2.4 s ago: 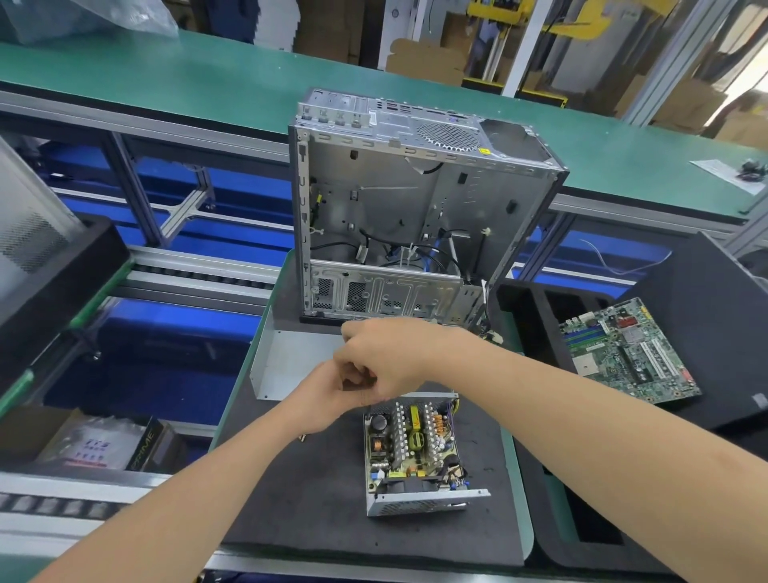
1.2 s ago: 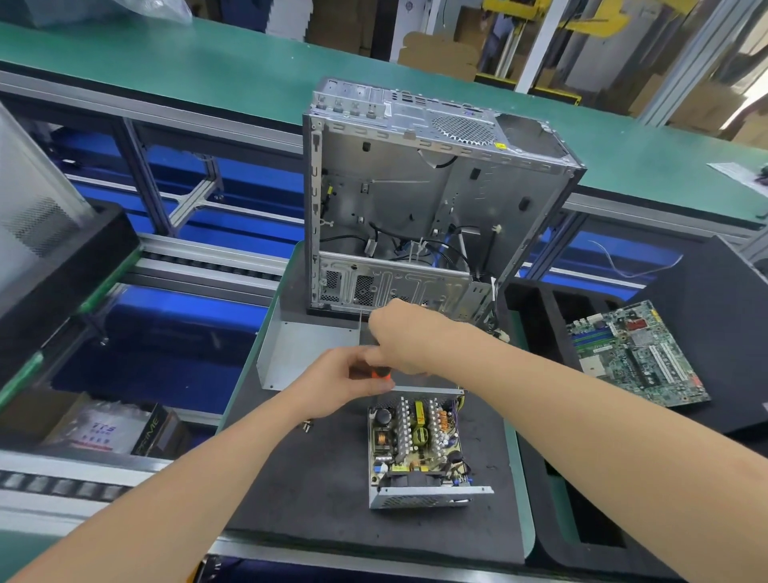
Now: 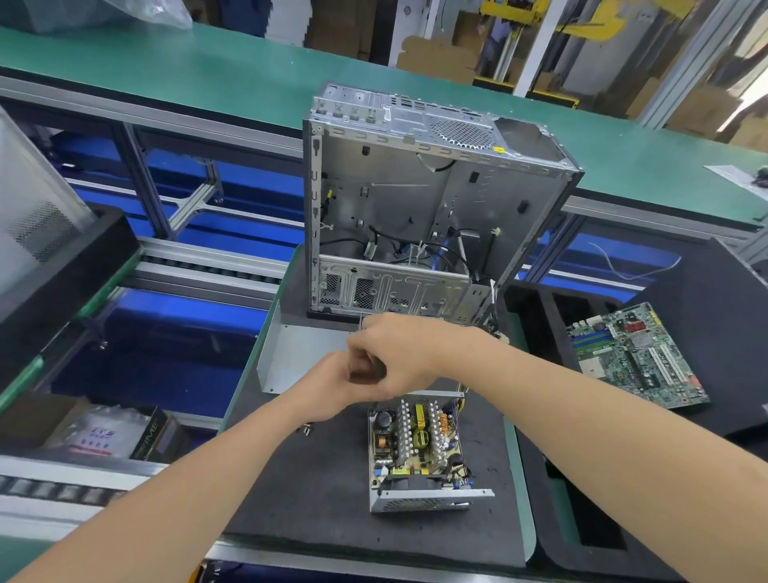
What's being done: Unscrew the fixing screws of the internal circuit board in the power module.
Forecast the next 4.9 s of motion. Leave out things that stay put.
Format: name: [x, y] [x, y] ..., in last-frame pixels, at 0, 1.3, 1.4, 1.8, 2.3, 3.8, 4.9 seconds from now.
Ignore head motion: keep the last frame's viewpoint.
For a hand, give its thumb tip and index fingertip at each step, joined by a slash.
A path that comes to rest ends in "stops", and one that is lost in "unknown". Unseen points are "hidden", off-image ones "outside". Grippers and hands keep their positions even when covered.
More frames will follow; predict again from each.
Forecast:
left hand: [392, 390]/[388, 382] [378, 395]/[389, 377] [376, 390]/[391, 374] [379, 386]/[394, 370] [382, 388]/[383, 383] [392, 386]/[394, 376] [391, 395]/[398, 386]
right hand: [369, 385]/[371, 363] [382, 370]/[377, 361] [384, 369]/[379, 360] [385, 370]/[380, 360] [383, 378]/[378, 374] [355, 343]/[392, 341] [393, 384]/[383, 379]

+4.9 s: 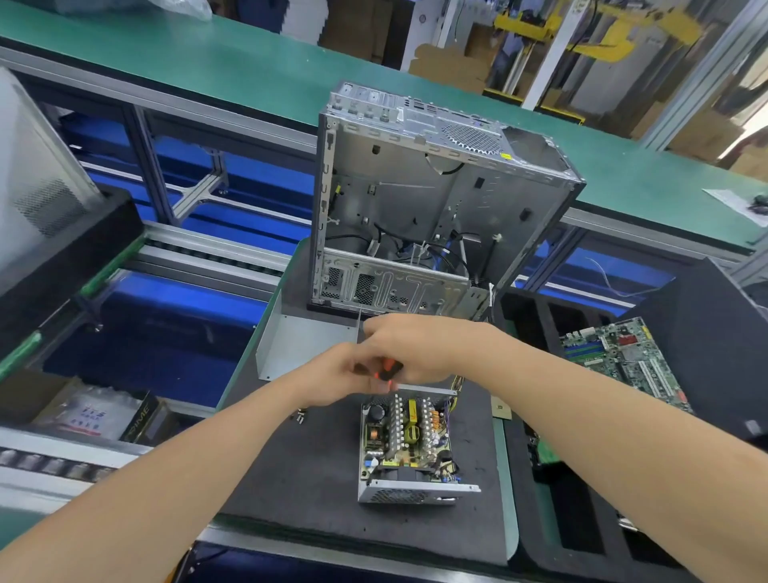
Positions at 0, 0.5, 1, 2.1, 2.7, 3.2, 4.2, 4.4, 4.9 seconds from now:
left hand: [387, 388]/[394, 379] [390, 385]/[399, 372] [388, 385]/[397, 374] [388, 388]/[395, 377] [387, 382]/[395, 379] [384, 383]/[388, 377] [388, 386]/[391, 378] [387, 385]/[389, 372] [345, 398]/[359, 401]
right hand: [390, 376]/[380, 371] [381, 359]/[389, 358] [373, 341]/[389, 355] [388, 367]/[372, 368] [395, 364]/[390, 371] [367, 347]/[385, 350] [382, 389]/[379, 359] [377, 369]/[392, 357] [385, 361]/[399, 349]

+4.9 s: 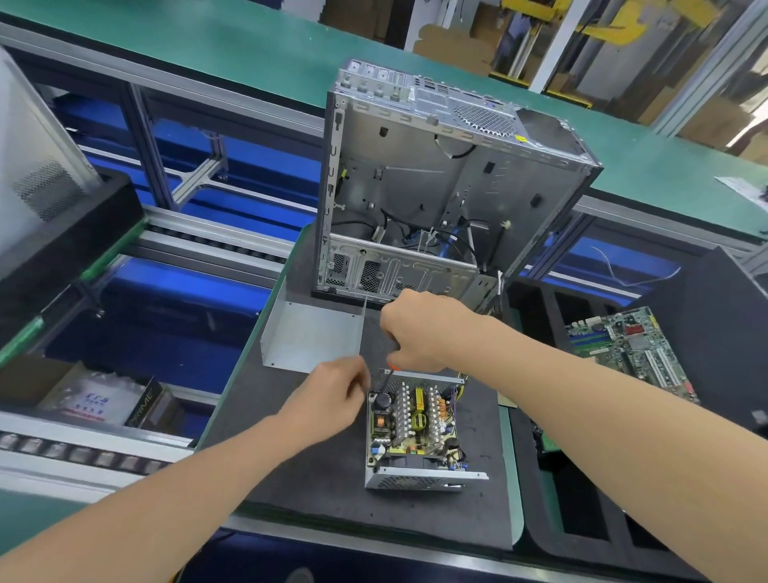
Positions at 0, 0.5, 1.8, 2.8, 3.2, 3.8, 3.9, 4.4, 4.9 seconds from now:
orange and black screwdriver: [391, 368] [394, 369] [389, 367] [384, 367] [384, 363] [390, 364] [388, 365] [394, 361] [396, 341]
left hand: [352, 386]/[366, 389] [346, 403]/[372, 384] [337, 401]/[374, 387] [334, 383]/[365, 377] [344, 380]/[375, 371] [378, 364]/[393, 354] [377, 365]/[393, 354] [391, 364]/[400, 346] [395, 366]/[403, 360]
right hand: [393, 349]/[409, 337] [392, 351]/[411, 340] [392, 349]/[403, 338] [386, 353]/[393, 340] [385, 353]/[389, 343] [378, 334]/[401, 332] [379, 351]/[389, 343] [373, 321]/[416, 330] [369, 352]/[387, 328]

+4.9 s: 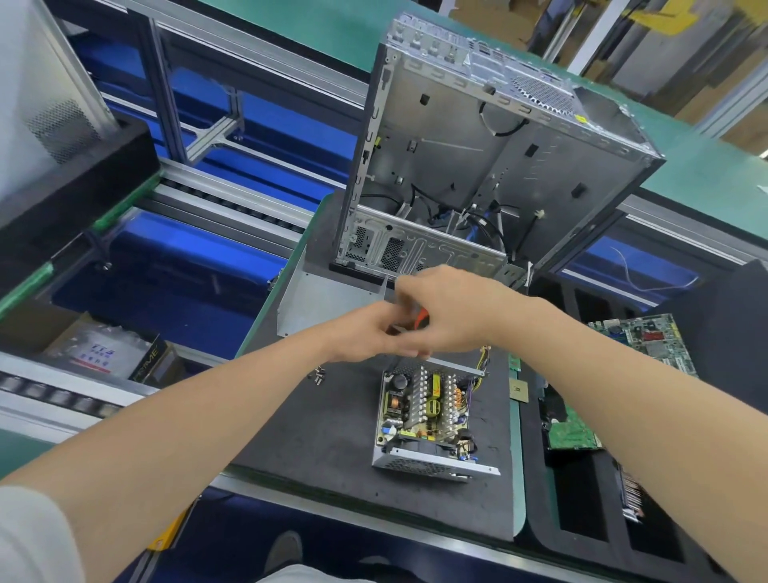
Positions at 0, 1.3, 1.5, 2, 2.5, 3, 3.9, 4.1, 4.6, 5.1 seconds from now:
orange and black screwdriver: [420, 325] [420, 344] [419, 330] [420, 347] [418, 348] [421, 347] [417, 340] stops
right hand: [394, 333]/[414, 309] [400, 303]/[438, 313] [398, 331]/[413, 304] [399, 305]/[436, 311] [391, 336]/[410, 315] [422, 344]/[408, 336] [408, 322]/[414, 322] [410, 321]/[413, 320] [410, 322]/[411, 321] [412, 328]/[412, 323]

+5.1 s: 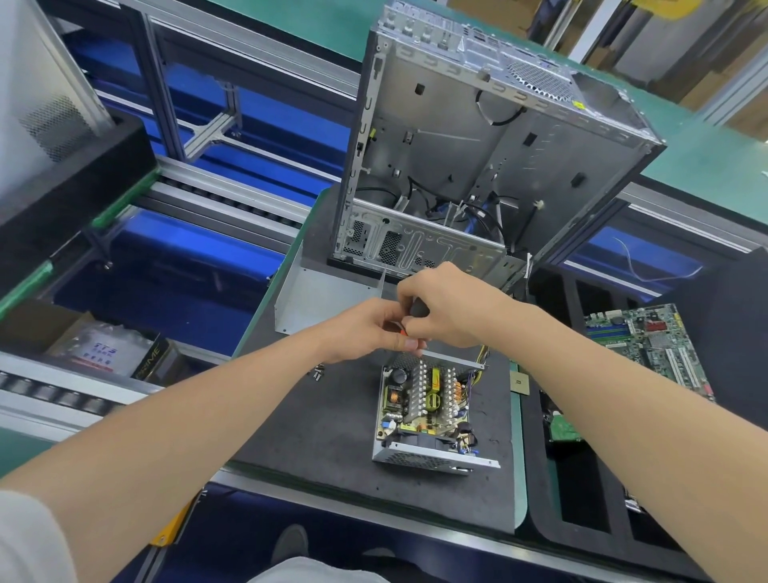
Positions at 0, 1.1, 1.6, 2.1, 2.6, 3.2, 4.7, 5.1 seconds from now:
right hand: [409, 322]/[409, 317] [411, 324]/[445, 340] [409, 352]/[411, 330] [413, 340]/[408, 331] [401, 323]/[423, 336] [382, 309]/[424, 302] [395, 328]/[430, 325] [414, 337]/[427, 326]

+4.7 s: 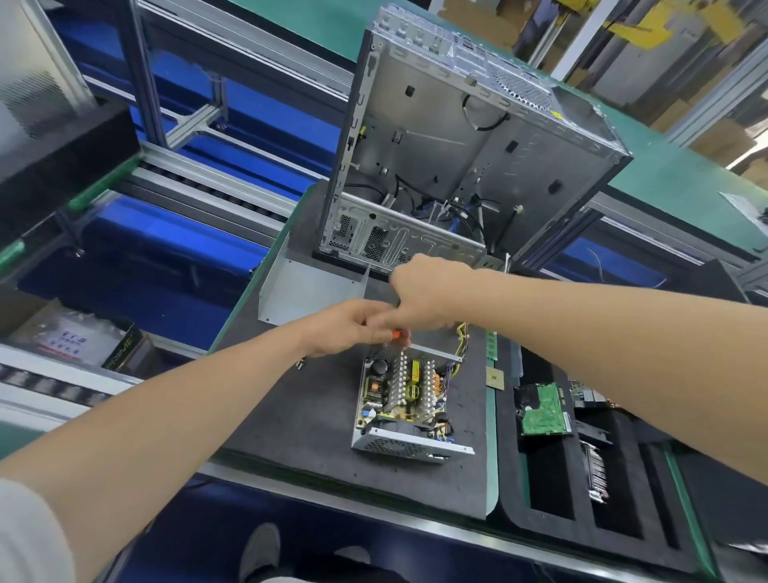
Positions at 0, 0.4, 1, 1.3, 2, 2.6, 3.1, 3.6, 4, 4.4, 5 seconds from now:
left hand: [393, 335]/[408, 329] [395, 332]/[411, 325] [398, 342]/[413, 335] [396, 331]/[412, 325] [393, 333]/[407, 328] [395, 342]/[414, 334] [394, 339]/[407, 332] [392, 338]/[409, 328] [397, 331]/[407, 328] [390, 346]/[407, 334] [331, 370]/[361, 364]
right hand: [379, 317]/[412, 315] [397, 327]/[410, 317] [384, 317]/[421, 338] [399, 330]/[399, 321] [397, 324]/[404, 317] [386, 314]/[416, 342] [407, 324]/[385, 329] [397, 328]/[401, 317] [405, 319]/[385, 306] [402, 329]/[383, 318] [403, 312]/[393, 311]

